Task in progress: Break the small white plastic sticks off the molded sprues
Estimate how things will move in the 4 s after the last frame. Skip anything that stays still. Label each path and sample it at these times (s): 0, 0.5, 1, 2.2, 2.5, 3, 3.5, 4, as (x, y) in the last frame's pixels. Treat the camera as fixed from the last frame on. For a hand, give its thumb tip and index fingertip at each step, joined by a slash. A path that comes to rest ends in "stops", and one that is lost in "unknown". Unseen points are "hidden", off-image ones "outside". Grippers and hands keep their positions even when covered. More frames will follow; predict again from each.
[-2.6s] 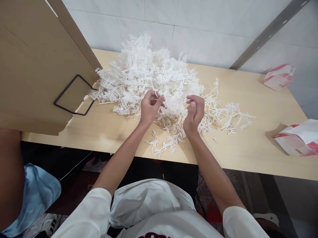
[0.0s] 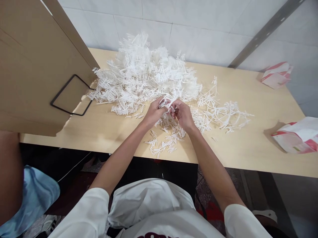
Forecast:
white plastic sprue with sticks: (168, 102) (164, 104) (164, 101) (161, 102) (161, 102) (162, 104) (161, 100) (160, 100)
left hand: (175, 103)/(170, 105) (171, 102)/(167, 105) (173, 103)/(170, 99) (173, 102)/(167, 102) (170, 102)/(166, 103) (171, 103)/(166, 104) (172, 102)/(166, 102) (171, 101)/(164, 101)
right hand: (174, 101)/(172, 109) (171, 105)/(171, 112) (169, 104)/(172, 107) (169, 105)/(172, 107) (167, 106)/(169, 108) (171, 110)/(171, 112) (180, 100)/(179, 103) (170, 107)/(170, 106)

